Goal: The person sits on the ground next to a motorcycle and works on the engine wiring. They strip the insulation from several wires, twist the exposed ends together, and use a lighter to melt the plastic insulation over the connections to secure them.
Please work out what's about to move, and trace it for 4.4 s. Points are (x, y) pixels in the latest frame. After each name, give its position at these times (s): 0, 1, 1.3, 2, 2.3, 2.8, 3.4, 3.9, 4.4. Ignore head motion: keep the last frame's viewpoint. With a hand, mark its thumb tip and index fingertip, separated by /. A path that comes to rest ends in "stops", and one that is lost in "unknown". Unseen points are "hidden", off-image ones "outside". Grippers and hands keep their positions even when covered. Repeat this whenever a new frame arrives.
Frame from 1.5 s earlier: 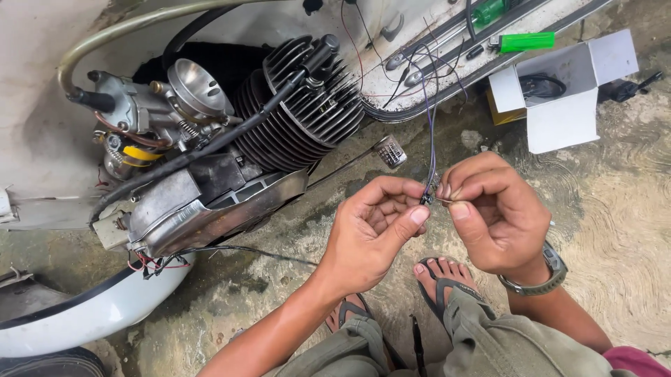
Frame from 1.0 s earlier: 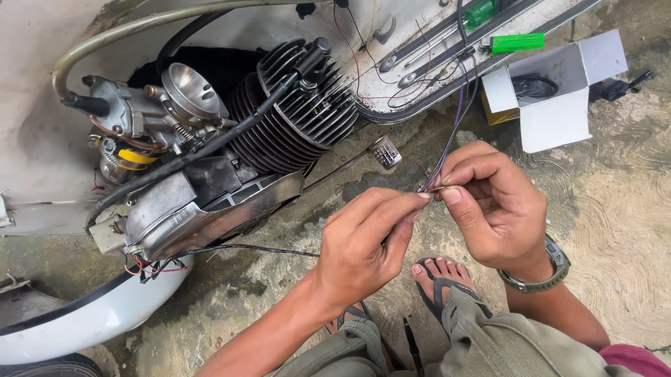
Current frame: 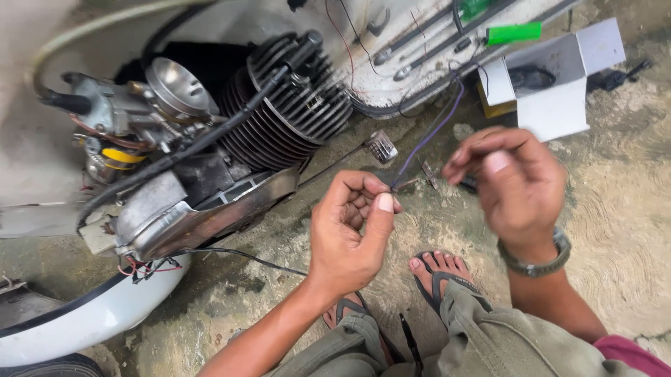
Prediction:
green lighter: (511, 34) (511, 34) (540, 19) (448, 169) (441, 177) (439, 175) (444, 177) (427, 181) (428, 183)
black and purple wire bundle: (394, 186) (381, 165) (386, 162) (394, 172) (406, 181) (394, 171) (404, 173) stops
left hand: (391, 206)/(383, 192) (379, 184)/(382, 174) (385, 185)/(385, 171) (390, 190)/(392, 172) (403, 194)/(401, 177) (396, 186)/(393, 173) (403, 188)/(401, 178) (409, 187)/(404, 177) (411, 188)/(407, 178)
right hand: (492, 156)/(483, 159) (525, 52)/(526, 15) (538, 31)/(534, 11) (474, 154)/(422, 168) (467, 163)/(420, 175) (456, 163)/(417, 174) (454, 169)/(414, 170) (438, 178)/(403, 173) (438, 179)/(402, 176)

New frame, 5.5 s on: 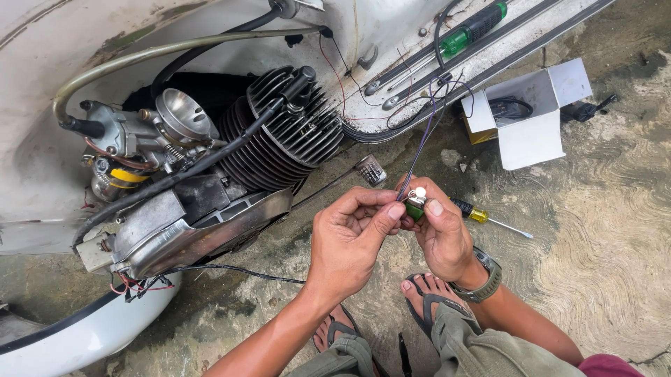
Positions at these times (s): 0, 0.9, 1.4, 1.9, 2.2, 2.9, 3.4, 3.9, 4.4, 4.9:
green lighter: (415, 204) (416, 206) (472, 193) (464, 207) (466, 197) (517, 208) (425, 182) (390, 137) (424, 210) (422, 245)
black and purple wire bundle: (399, 197) (399, 198) (401, 199) (404, 202) (405, 200) (373, 188) (369, 174) (371, 170) (365, 169) (382, 177)
thin red wire: (343, 94) (343, 94) (343, 94) (343, 94) (343, 94) (343, 94) (343, 94) (351, 96) (365, 116) (357, 135)
left hand: (402, 209)/(399, 198) (404, 209)/(401, 198) (397, 219)/(395, 207) (399, 224)/(397, 212) (400, 221)/(398, 208) (375, 207)/(373, 193) (370, 197)/(369, 181) (370, 190)/(370, 175) (367, 180)/(364, 172) (380, 185)/(379, 179)
right hand: (432, 201)/(397, 197) (432, 204)/(396, 199) (441, 209)/(437, 172) (423, 214)/(423, 192) (442, 187)/(445, 183) (518, 210)/(514, 197) (411, 168)/(412, 164) (389, 130)/(390, 131) (401, 195)/(396, 188) (400, 217)/(389, 202)

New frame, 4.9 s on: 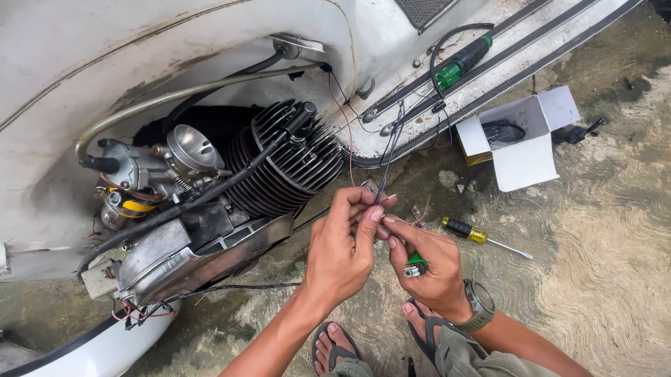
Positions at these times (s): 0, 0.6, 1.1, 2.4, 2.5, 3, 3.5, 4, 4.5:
green lighter: (415, 265) (447, 244) (478, 223) (457, 234) (458, 232) (433, 243) (446, 269) (458, 273) (439, 284)
black and purple wire bundle: (376, 200) (375, 197) (367, 196) (387, 204) (387, 204) (379, 215) (397, 247) (428, 258) (419, 270)
thin red wire: (351, 173) (349, 178) (353, 177) (356, 189) (357, 189) (234, 262) (209, 345) (240, 334) (270, 335)
left hand: (375, 208)/(373, 201) (373, 206)/(372, 198) (367, 204)/(364, 198) (388, 212)/(386, 205) (387, 212)/(385, 205) (378, 230)/(372, 215) (377, 273)/(372, 256) (407, 288)/(405, 270) outside/(323, 322)
right hand: (394, 238)/(383, 223) (426, 214)/(419, 199) (441, 200)/(465, 181) (421, 224)/(413, 209) (419, 222)/(415, 212) (415, 237)/(410, 225) (427, 258)/(425, 247) (443, 263)/(438, 254) (437, 263)/(430, 246)

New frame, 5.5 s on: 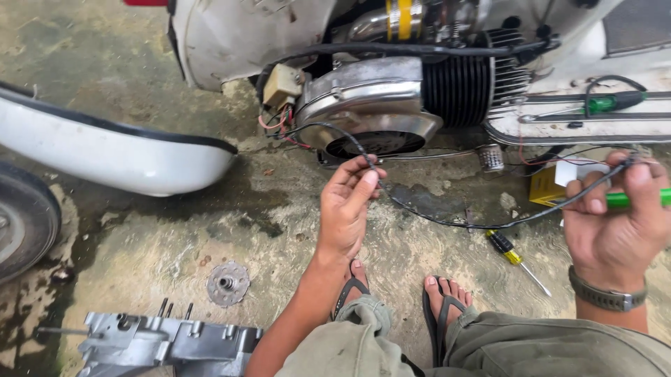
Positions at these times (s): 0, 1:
right hand: (639, 170)/(643, 166) (652, 166)/(644, 157)

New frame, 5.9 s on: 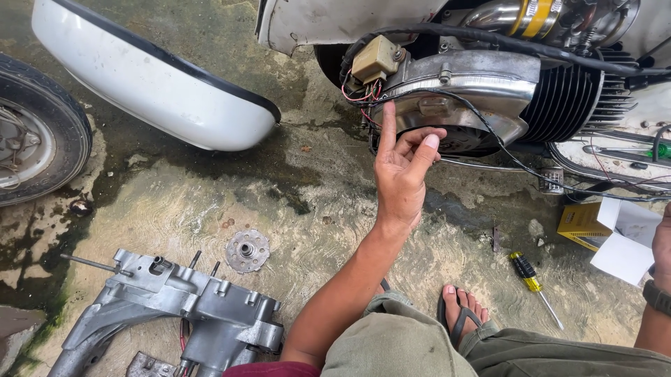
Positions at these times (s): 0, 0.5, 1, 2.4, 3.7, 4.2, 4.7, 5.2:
thin red wire: hidden hidden hidden hidden (626, 212) (641, 226) (640, 207) (665, 228)
left hand: (432, 140)/(386, 102) (432, 141)/(384, 102) (437, 149)/(394, 104) outside (660, 221)/outside (651, 217)/(664, 210) (656, 205)/outside (667, 222)/outside

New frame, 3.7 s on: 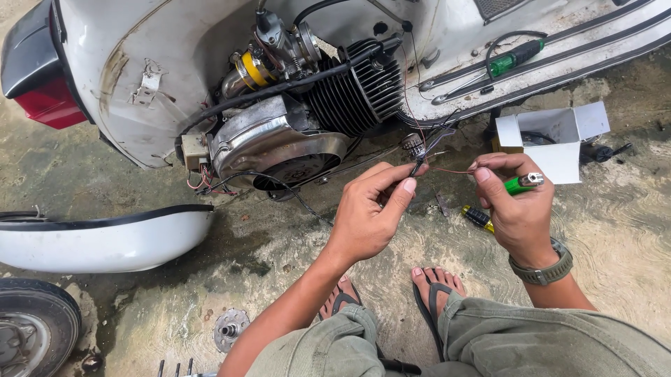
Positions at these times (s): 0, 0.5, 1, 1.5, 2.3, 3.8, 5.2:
green lighter: (521, 183) (509, 192) (552, 185) (511, 193) (506, 190) (454, 194) (451, 196)
black and purple wire bundle: (416, 169) (419, 167) (409, 160) (426, 166) (424, 167) (402, 183) (401, 184)
thin red wire: (432, 169) (436, 180) (435, 161) (433, 181) (412, 149) (413, 140) (413, 141)
left hand: (410, 185)/(424, 171) (413, 180)/(425, 167) (405, 172)/(414, 154) (422, 180)/(430, 163) (419, 184)/(428, 158) (426, 190)/(407, 186) (428, 191)/(406, 189)
right hand: (481, 175)/(488, 166) (467, 180)/(473, 174) (511, 171)/(514, 166) (469, 186)/(472, 180) (463, 183)/(469, 169) (468, 188)/(436, 193) (468, 190)/(434, 192)

